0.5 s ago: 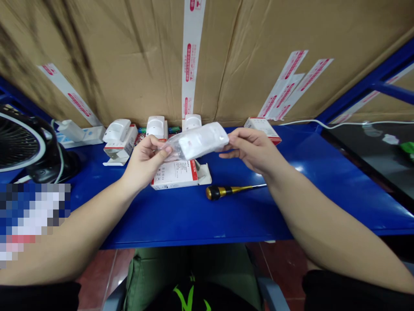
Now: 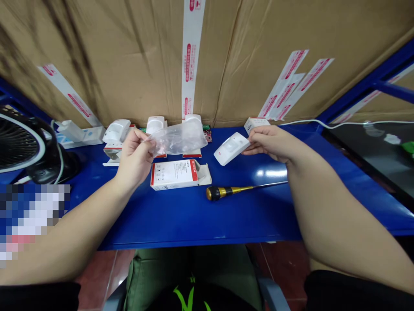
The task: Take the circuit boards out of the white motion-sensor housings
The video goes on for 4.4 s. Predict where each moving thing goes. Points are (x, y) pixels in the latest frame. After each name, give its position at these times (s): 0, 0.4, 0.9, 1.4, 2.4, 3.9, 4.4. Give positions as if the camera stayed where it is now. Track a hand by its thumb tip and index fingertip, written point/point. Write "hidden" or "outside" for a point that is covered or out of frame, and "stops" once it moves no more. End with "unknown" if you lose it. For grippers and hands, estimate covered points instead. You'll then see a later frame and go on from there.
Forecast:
white and red cardboard box: (177, 174) (177, 174) (177, 174) (183, 172) (188, 167) (227, 129) (231, 133)
white motion sensor body with red circuit board: (232, 149) (230, 160) stops
clear plastic bag: (179, 138) (190, 144) (200, 152) (207, 160) hidden hidden hidden
black and gold screwdriver: (237, 190) (237, 190) (237, 190) (237, 190) (237, 190) (243, 214) (247, 206)
left hand: (160, 142)/(144, 143) (175, 150)/(161, 152) (185, 176)/(191, 165) (181, 186)/(188, 161) (186, 176)/(190, 155) (227, 251)/(237, 235) (235, 229)/(237, 220)
right hand: (239, 144)/(251, 141) (243, 167)/(250, 168) (201, 173)/(198, 149) (211, 170)/(210, 156) (197, 161)/(211, 160) (234, 123)/(232, 123) (229, 132)/(231, 129)

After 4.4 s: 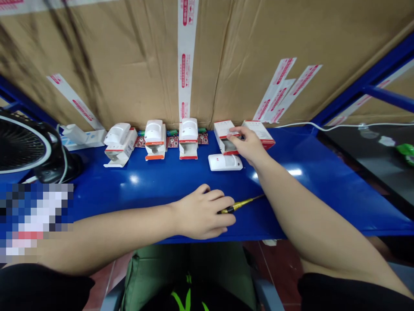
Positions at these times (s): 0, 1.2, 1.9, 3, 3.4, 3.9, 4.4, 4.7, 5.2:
white and red cardboard box: (226, 136) (218, 140) stops
white motion sensor body with red circuit board: (225, 162) (194, 180) (192, 178) (187, 189) (183, 179) (175, 176) stops
black and gold screwdriver: (238, 206) (233, 207) (233, 207) (229, 213) (243, 219) (234, 182) (229, 174) (228, 175) (228, 171)
left hand: (227, 227)/(229, 219) (184, 188)/(195, 174) (183, 186)/(192, 170) (191, 198)/(193, 181) (188, 186)/(181, 175) (174, 180)/(179, 167) (179, 183)/(185, 175) stops
right hand: (224, 135)/(226, 132) (221, 148)/(218, 139) (220, 147)/(220, 137) (231, 201)/(238, 208) (238, 206)/(244, 206) (231, 186)/(235, 188) (226, 177)/(232, 182) (225, 177)/(231, 182) (225, 175)/(235, 182)

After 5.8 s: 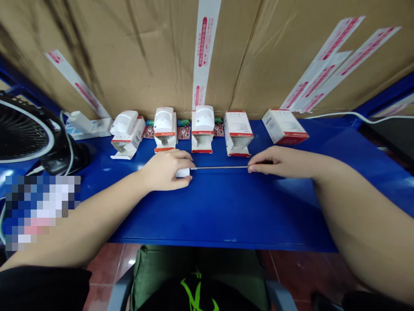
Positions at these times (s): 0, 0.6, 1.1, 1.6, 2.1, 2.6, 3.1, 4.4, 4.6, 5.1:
right hand: (245, 173)/(249, 178) (244, 172)/(252, 176) (246, 171)/(256, 178) (244, 174)/(255, 174) (247, 175)/(256, 178) (246, 178)/(258, 182) (246, 176)/(266, 175) (246, 175)/(259, 180) (249, 173)/(257, 176) (249, 173)/(254, 174)

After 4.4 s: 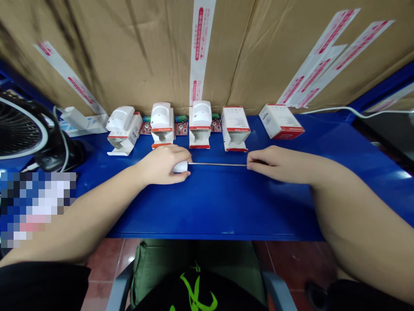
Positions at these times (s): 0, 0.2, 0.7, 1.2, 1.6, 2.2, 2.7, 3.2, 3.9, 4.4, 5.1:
white motion sensor body with red circuit board: (180, 167) (181, 167) (180, 166) (180, 167) (180, 166) (180, 167) (180, 167) (182, 165) (180, 169) (180, 169) (199, 175)
black and gold screwdriver: (248, 164) (248, 162) (248, 162) (248, 163) (247, 162) (248, 161) (249, 160) (254, 159) (255, 159) (289, 170) (289, 170)
left hand: (188, 171)/(190, 166) (187, 171)/(190, 166) (187, 172)/(190, 165) (187, 172)/(190, 165) (187, 171)/(189, 165) (187, 172)/(189, 165) (187, 172)/(190, 164) (191, 164)/(190, 167) (184, 154)/(185, 159) (197, 152)/(200, 157) (170, 159)/(179, 159)
right hand: (242, 169)/(255, 174) (245, 167)/(253, 170) (245, 167)/(250, 168) (244, 168)/(252, 168) (243, 168)/(250, 169) (244, 166)/(252, 168) (244, 164)/(255, 165) (246, 164)/(258, 165) (254, 163)/(261, 165) (232, 173)/(230, 161) (204, 188)/(199, 171)

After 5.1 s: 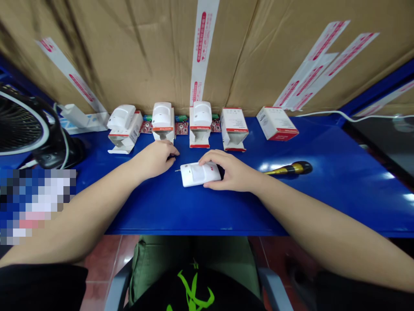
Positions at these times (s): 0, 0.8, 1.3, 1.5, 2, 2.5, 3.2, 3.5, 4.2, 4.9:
white motion sensor body with red circuit board: (200, 174) (203, 167) (204, 168) (203, 167) (202, 166) (207, 166) (208, 167) (208, 167) (206, 170) (205, 169)
white sensor front cover: hidden hidden hidden hidden (183, 135) (150, 159) (146, 164) stops
black and gold screwdriver: (281, 171) (281, 171) (281, 171) (281, 171) (281, 171) (281, 171) (272, 172) (286, 185) hidden (228, 24)
left hand: (170, 158)/(180, 158) (196, 176)/(205, 159) (196, 176)/(204, 160) (197, 176)/(204, 157) (182, 150)/(185, 125) (150, 171)/(149, 152) (200, 180)/(207, 159) (201, 178)/(207, 162) (201, 183)/(206, 156) (201, 182)/(207, 163)
right hand: (205, 186)/(199, 170) (209, 177)/(201, 162) (209, 175)/(200, 164) (210, 173)/(200, 160) (206, 173)/(203, 151) (212, 174)/(204, 161) (271, 170)/(265, 174) (273, 175)/(281, 179) unknown

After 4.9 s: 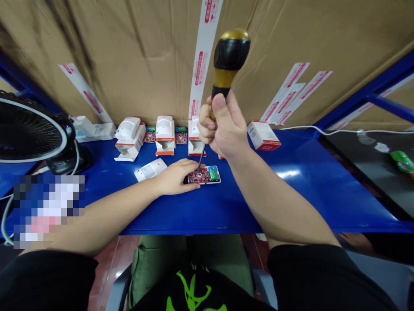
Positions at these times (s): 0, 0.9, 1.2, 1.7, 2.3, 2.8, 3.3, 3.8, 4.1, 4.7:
black and gold screwdriver: (220, 95) (212, 101) (201, 107) (212, 105) (209, 107) (213, 107) (209, 108) (210, 110) (206, 110) (214, 109)
right hand: (208, 82)/(200, 95) (185, 109)/(194, 117) (184, 112)/(197, 118) (201, 107)/(198, 101) (207, 109)/(204, 115) (196, 110)/(206, 115) (204, 105)/(206, 113) (201, 110)/(202, 117) (211, 89)/(184, 118) (218, 86)/(187, 115)

